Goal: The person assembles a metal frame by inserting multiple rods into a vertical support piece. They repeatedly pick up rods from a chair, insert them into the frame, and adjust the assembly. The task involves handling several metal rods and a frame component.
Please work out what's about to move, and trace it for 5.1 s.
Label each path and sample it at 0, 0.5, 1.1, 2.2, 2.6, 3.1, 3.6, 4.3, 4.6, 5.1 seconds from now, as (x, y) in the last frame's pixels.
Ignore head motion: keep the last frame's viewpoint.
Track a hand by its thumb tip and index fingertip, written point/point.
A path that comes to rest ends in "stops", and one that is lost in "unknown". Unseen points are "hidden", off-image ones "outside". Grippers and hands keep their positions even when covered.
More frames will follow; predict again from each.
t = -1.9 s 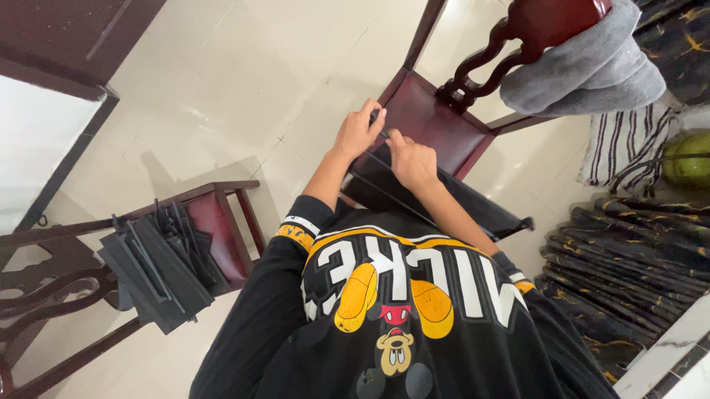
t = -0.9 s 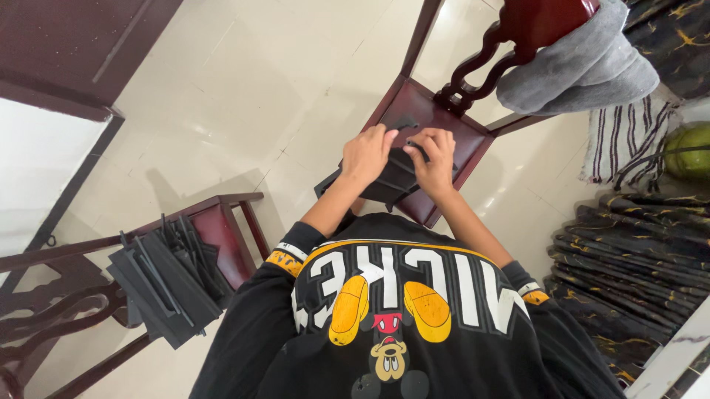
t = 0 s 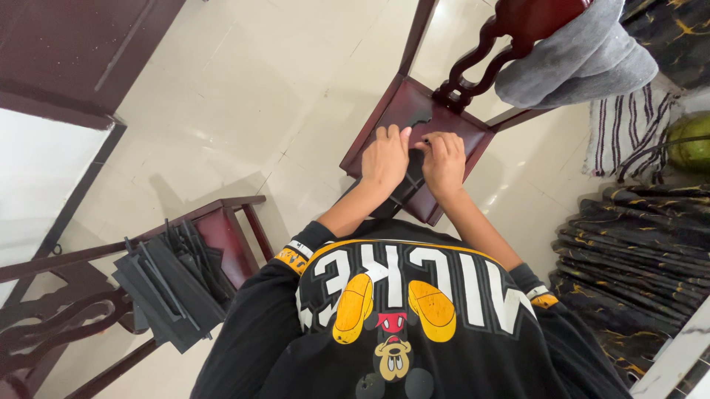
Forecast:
black rack frame with fabric shelf: (406, 184) (390, 180) (384, 166) (377, 152) (402, 159) (410, 166) (412, 170) (424, 181) (440, 179) (480, 170)
dark gray metal rod: hidden hidden hidden hidden (416, 121) (414, 129) (408, 136) (404, 148) (387, 148) (309, 142)
dark gray metal rod: hidden hidden hidden hidden (406, 146) (408, 156) (409, 161) (422, 167) (440, 161) (487, 161)
left hand: (408, 131)/(394, 139) (414, 135)/(397, 138) (428, 143)/(412, 146) (395, 131)/(382, 143) (332, 104)/(337, 130) (320, 130)/(313, 128) (331, 146)/(329, 137) (323, 143)/(321, 163) (304, 140)/(309, 156) (246, 168)/(253, 172)
right hand: (418, 142)/(425, 139) (416, 158)/(421, 152) (436, 158)/(441, 165) (425, 165)/(435, 152) (482, 140)/(498, 131) (499, 118)/(494, 128) (497, 120)/(494, 125) (506, 128)/(507, 134) (535, 133)/(534, 137) (571, 170)/(560, 174)

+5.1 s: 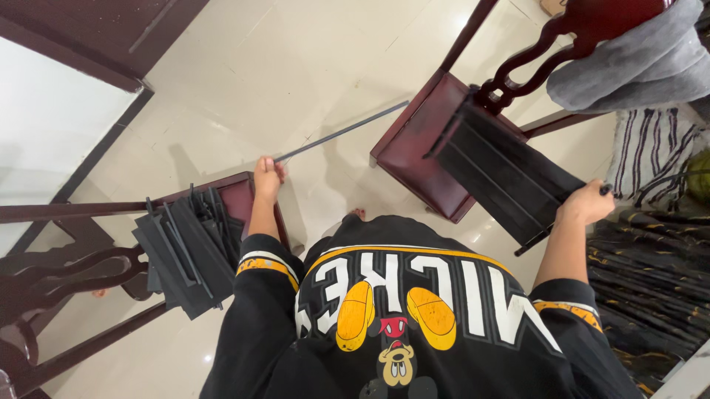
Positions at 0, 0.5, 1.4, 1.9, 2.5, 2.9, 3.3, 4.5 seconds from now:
black rack frame with fabric shelf: (505, 175) (454, 140) (360, 144) (320, 153) (308, 160) (308, 164) (304, 167) (404, 176)
dark gray metal rod: (337, 133) (353, 109) (269, 175) (215, 207) (196, 242) (191, 242) (189, 262) (189, 262)
dark gray metal rod: (513, 166) (462, 131) (365, 130) (323, 139) (312, 148) (311, 153) (306, 157) (408, 161)
left hand: (272, 154)/(278, 159) (314, 173)/(326, 178) (275, 246)/(286, 238) (233, 270)/(241, 262) (213, 289)/(220, 280) (211, 280)/(204, 292) (223, 220)/(203, 220) (337, 135)/(328, 125)
right hand: (599, 181)/(587, 184) (544, 150)/(537, 155) (438, 136)/(428, 139) (397, 148)/(388, 149) (385, 154)/(379, 157) (383, 155)/(376, 157) (386, 150)/(383, 152) (490, 146)/(504, 144)

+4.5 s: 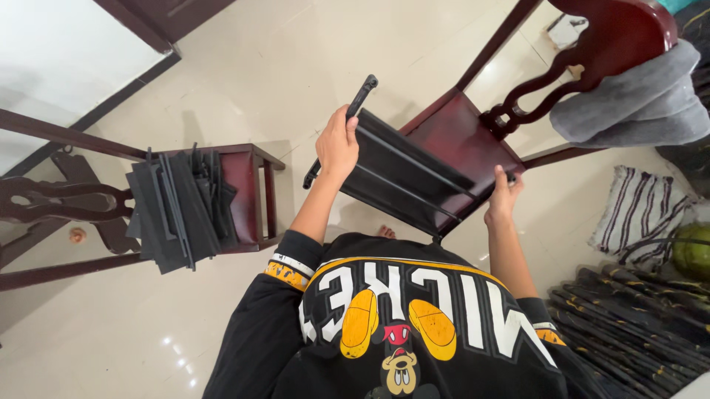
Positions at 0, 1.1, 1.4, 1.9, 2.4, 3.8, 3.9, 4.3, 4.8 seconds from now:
black rack frame with fabric shelf: (408, 175) (440, 203) (448, 206) (438, 203) (464, 204) (441, 210) (437, 208) (457, 216) (439, 209)
dark gray metal rod: (416, 162) (468, 188) (474, 189) (458, 206) (490, 194) (461, 207) (462, 208) (482, 208) (465, 213)
left hand: (353, 117)/(347, 107) (416, 103)/(421, 115) (412, 114)/(414, 126) (424, 124)/(431, 127) (421, 125)/(420, 130) (432, 139)/(435, 139) (437, 142)/(439, 136) (431, 126)/(429, 118) (437, 138)/(432, 131)
right hand: (499, 168)/(513, 170) (420, 132)/(426, 141) (417, 141)/(429, 146) (428, 142)/(423, 161) (424, 145)/(435, 150) (439, 151)/(427, 171) (436, 151)/(425, 167) (428, 145)/(428, 139) (427, 150)/(425, 160)

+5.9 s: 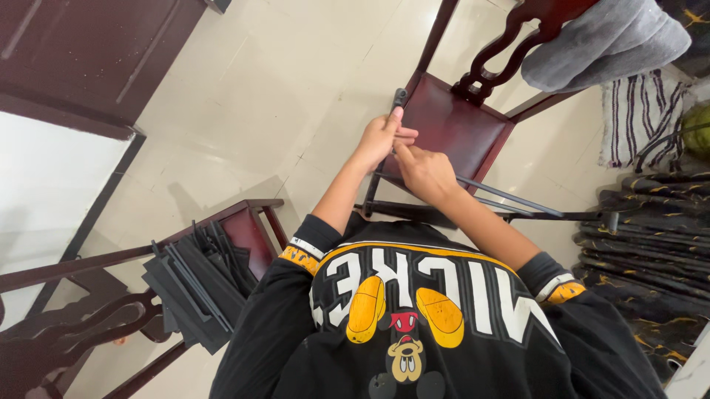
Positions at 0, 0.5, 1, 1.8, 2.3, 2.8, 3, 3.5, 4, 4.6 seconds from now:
black rack frame with fabric shelf: (472, 202) (431, 170) (419, 159) (425, 172) (407, 157) (393, 184) (391, 186) (398, 194) (386, 170) (403, 185)
dark gray metal rod: (479, 185) (449, 148) (429, 138) (428, 144) (412, 128) (389, 157) (388, 158) (389, 173) (391, 138) (390, 173)
left hand: (398, 106)/(407, 127) (384, 98)/(387, 116) (336, 95)/(350, 114) (334, 113)/(327, 103) (455, 159)/(465, 136) (455, 164)/(447, 156) (455, 166)/(442, 162) (447, 163)/(434, 178) (432, 156)/(444, 140) (427, 164)/(429, 177)
right hand: (398, 159)/(397, 145) (420, 143)/(412, 126) (515, 155)/(523, 146) (524, 152)/(519, 153) (510, 147)/(505, 149) (494, 153)/(482, 158) (492, 152)/(482, 158) (490, 154)/(481, 159) (497, 146)/(485, 154) (488, 151)/(480, 155)

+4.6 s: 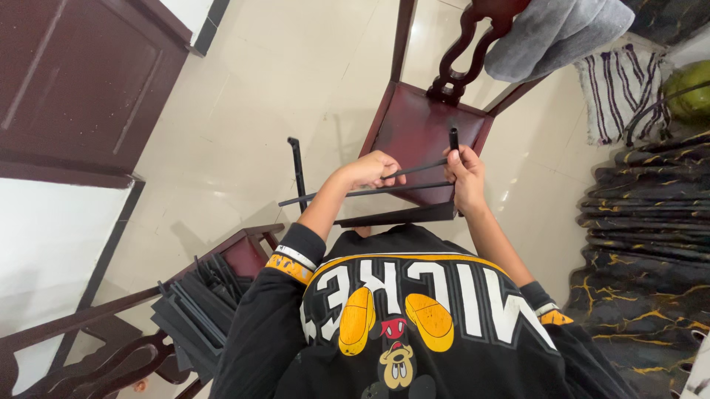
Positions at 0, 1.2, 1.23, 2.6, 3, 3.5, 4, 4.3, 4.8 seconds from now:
black rack frame with fabric shelf: (377, 193) (410, 163) (408, 161) (251, 220) (230, 225) (225, 227) (232, 225) (231, 230) (284, 206)
dark gray metal rod: (364, 183) (352, 172) (350, 174) (156, 334) (122, 359) (151, 327) stops
left hand: (399, 170)/(402, 182) (368, 154)/(371, 148) (367, 156)/(369, 149) (194, 285)/(186, 275) (155, 317)/(145, 310) (184, 309)/(167, 295) (217, 305)/(202, 295) (166, 292)/(157, 281) (202, 239)/(215, 234)
right hand: (454, 150)/(448, 155) (502, 138)/(492, 146) (501, 137)/(491, 145) (328, 165)/(323, 175) (304, 169)/(301, 180) (295, 175)/(291, 186) (303, 178)/(299, 188) (306, 179)/(304, 187) (363, 144)/(368, 129)

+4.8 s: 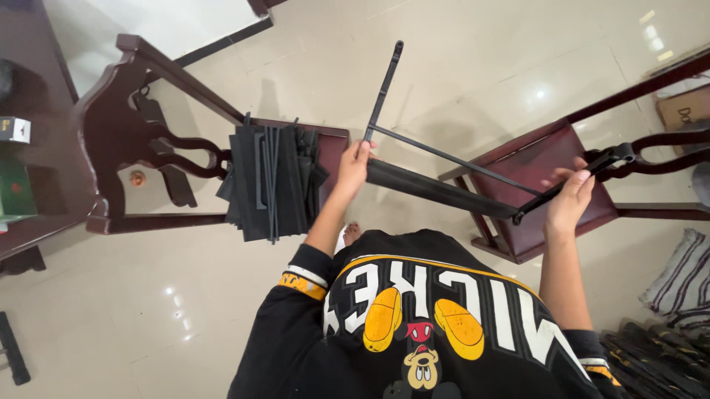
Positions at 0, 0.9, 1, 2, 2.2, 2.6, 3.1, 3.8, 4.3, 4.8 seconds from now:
black rack frame with fabric shelf: (455, 168) (589, 227) (594, 228) (586, 219) (559, 217) (569, 194) (559, 222) (564, 222) (549, 231) (568, 221)
left hand: (367, 142)/(375, 147) (500, 180)/(500, 183) (510, 179)/(509, 181) (518, 153)/(518, 159) (510, 156)/(511, 158) (509, 147)/(509, 148) (509, 157)/(511, 156) (514, 148)/(506, 146) (517, 154)/(498, 160) (507, 136)/(496, 158)
right hand: (577, 172)/(582, 163) (530, 180)/(535, 173) (539, 181)/(542, 175) (550, 164)/(554, 155) (540, 166)/(529, 173) (537, 150)/(548, 143) (542, 160)/(530, 176) (504, 171)/(512, 171) (506, 166)/(500, 177) (512, 164)/(508, 164)

